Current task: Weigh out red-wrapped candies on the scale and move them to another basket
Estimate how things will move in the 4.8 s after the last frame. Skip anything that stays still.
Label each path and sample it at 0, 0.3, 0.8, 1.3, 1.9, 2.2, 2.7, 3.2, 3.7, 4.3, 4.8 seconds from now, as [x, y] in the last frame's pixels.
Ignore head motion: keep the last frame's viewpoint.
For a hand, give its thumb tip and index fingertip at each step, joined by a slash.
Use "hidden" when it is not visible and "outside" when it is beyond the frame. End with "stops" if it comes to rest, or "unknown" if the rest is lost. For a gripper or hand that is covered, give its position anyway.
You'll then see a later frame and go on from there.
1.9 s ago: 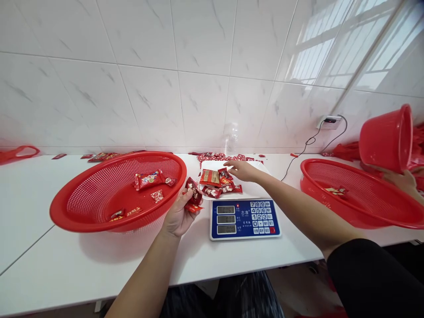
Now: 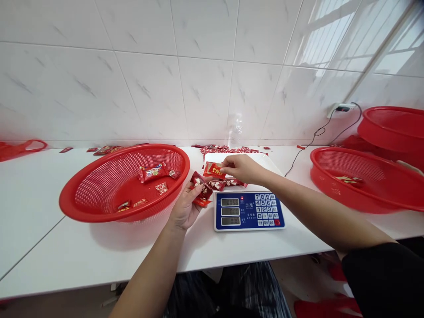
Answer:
handful of dark red candy packets: [201, 190] [201, 190] [190, 187] [190, 188] [193, 189] [196, 186] [198, 185] [199, 185] [197, 185] stops
small red candy with gold print: [216, 170] [206, 184] hidden hidden hidden hidden hidden hidden hidden hidden hidden
small orange-red candy packet: [201, 202] [201, 203] [192, 201] [189, 205] [220, 169] [238, 168] [227, 166] [227, 166] hidden hidden hidden
bunch of red and gold candy packets: [220, 179] [220, 179] [220, 179] [220, 179] [220, 179] [220, 179] [220, 179] [220, 179] [214, 169] [220, 159] [267, 133]
left hand: [204, 186]/[203, 179] [203, 187]/[202, 181] [189, 181]/[193, 180] [189, 183]/[193, 182] [192, 183]/[194, 182] [194, 181]/[194, 178] [197, 180]/[198, 179] [198, 180]/[199, 179] [196, 180]/[196, 177] stops
right hand: [222, 170]/[224, 174] [209, 183]/[210, 186] [197, 203]/[200, 202] [198, 201]/[202, 205] [228, 166]/[231, 170] [242, 166]/[244, 171] [248, 165]/[244, 163] [247, 167]/[244, 166] [212, 190]/[208, 167] [219, 165]/[218, 156] [263, 136]/[265, 135]

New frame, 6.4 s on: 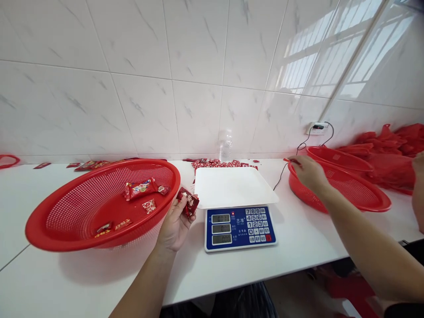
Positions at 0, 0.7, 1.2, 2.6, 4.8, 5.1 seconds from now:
handful of dark red candy packets: [188, 202] [214, 192] [222, 191] [231, 196] stops
long red candy with cartoon print: [140, 188] [140, 188] [140, 188] [202, 161] [218, 182] [218, 182]
red and white patterned candy: [149, 207] [149, 207] [149, 207] hidden [192, 180] [218, 188]
left hand: [188, 198]/[187, 193] [223, 195]/[221, 190] [219, 198]/[216, 186] [201, 168]/[204, 162] [205, 174]/[204, 173] [224, 179]/[223, 178]
right hand: [293, 164]/[287, 161] [272, 194]/[269, 190] [278, 195]/[277, 192] [279, 197]/[275, 196] stops

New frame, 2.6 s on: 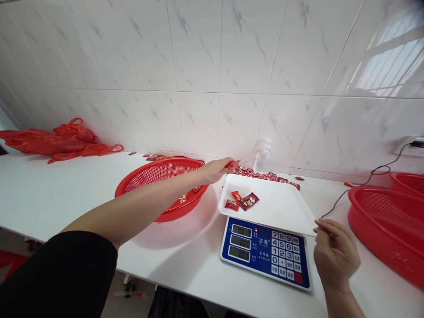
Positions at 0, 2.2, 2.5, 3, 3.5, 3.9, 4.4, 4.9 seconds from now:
long red candy with cartoon print: [232, 164] [246, 188] stops
red and white patterned candy: hidden [220, 181] [244, 195] [247, 203] stops
small dark red and white candy: hidden hidden hidden [245, 171] [241, 172] [226, 167] [163, 201] [163, 201]
left hand: [231, 171]/[235, 166] [234, 177]/[233, 176] [253, 187]/[252, 186] [246, 176]/[245, 174] [240, 176]/[241, 174] [224, 167]/[222, 167] [156, 186]/[153, 174] [127, 219]/[118, 204]

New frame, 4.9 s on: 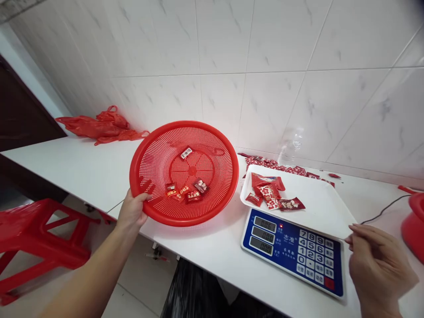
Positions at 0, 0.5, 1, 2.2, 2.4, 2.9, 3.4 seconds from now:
red perforated plastic basket: [184, 173] [179, 167] stops
long red candy with cartoon print: [268, 182] [268, 182] [268, 182] [257, 173] [270, 174] outside hidden
red and white patterned candy: [270, 197] [270, 197] [270, 197] [264, 175] [281, 162] outside hidden
left hand: [155, 195]/[148, 181] [150, 185]/[145, 174] [183, 184]/[166, 167] [223, 188]/[222, 175] [223, 186]/[221, 174] [226, 186]/[224, 173] [228, 187]/[227, 174]
right hand: [355, 232]/[349, 225] [367, 234]/[364, 230] [355, 228]/[355, 222] [259, 174]/[259, 170] [275, 162]/[275, 158] outside [381, 189]/[396, 179]

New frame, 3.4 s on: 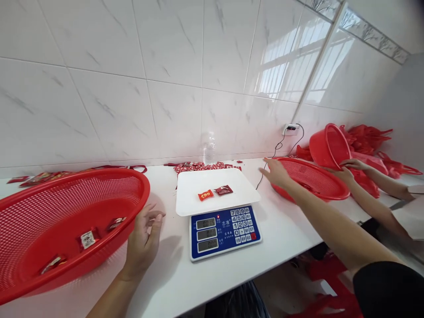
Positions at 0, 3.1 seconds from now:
red perforated plastic basket: [66, 233] [100, 180]
left hand: [160, 217]/[155, 203] [102, 234]/[105, 226]
right hand: [260, 169]/[263, 161] [267, 192]/[265, 191]

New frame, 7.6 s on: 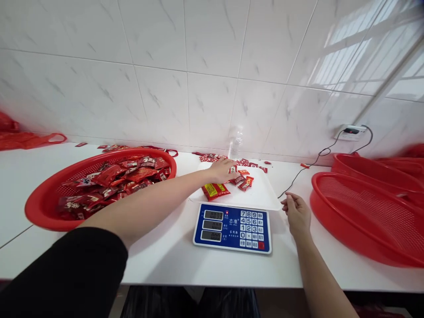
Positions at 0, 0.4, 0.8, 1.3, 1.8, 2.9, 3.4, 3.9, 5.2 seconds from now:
bunch of small red candies: [240, 179] [243, 183] [237, 189] [232, 186] [232, 186] [229, 186] [230, 188] [226, 187] [183, 189]
left hand: [240, 175]/[236, 164] [250, 187]/[246, 182] [252, 186]/[253, 181] [220, 166]/[221, 170] [191, 192]/[192, 183] [190, 193]/[192, 183] [188, 193]/[191, 183] [185, 191]/[188, 184] [180, 190]/[180, 186]
right hand: [287, 195]/[285, 194] [286, 195]/[283, 194] [287, 195]/[284, 194] [288, 196]/[285, 194] [287, 196]/[284, 195] [222, 177]/[222, 171] [232, 184]/[219, 179] [221, 189]/[217, 175] [212, 176]/[210, 169]

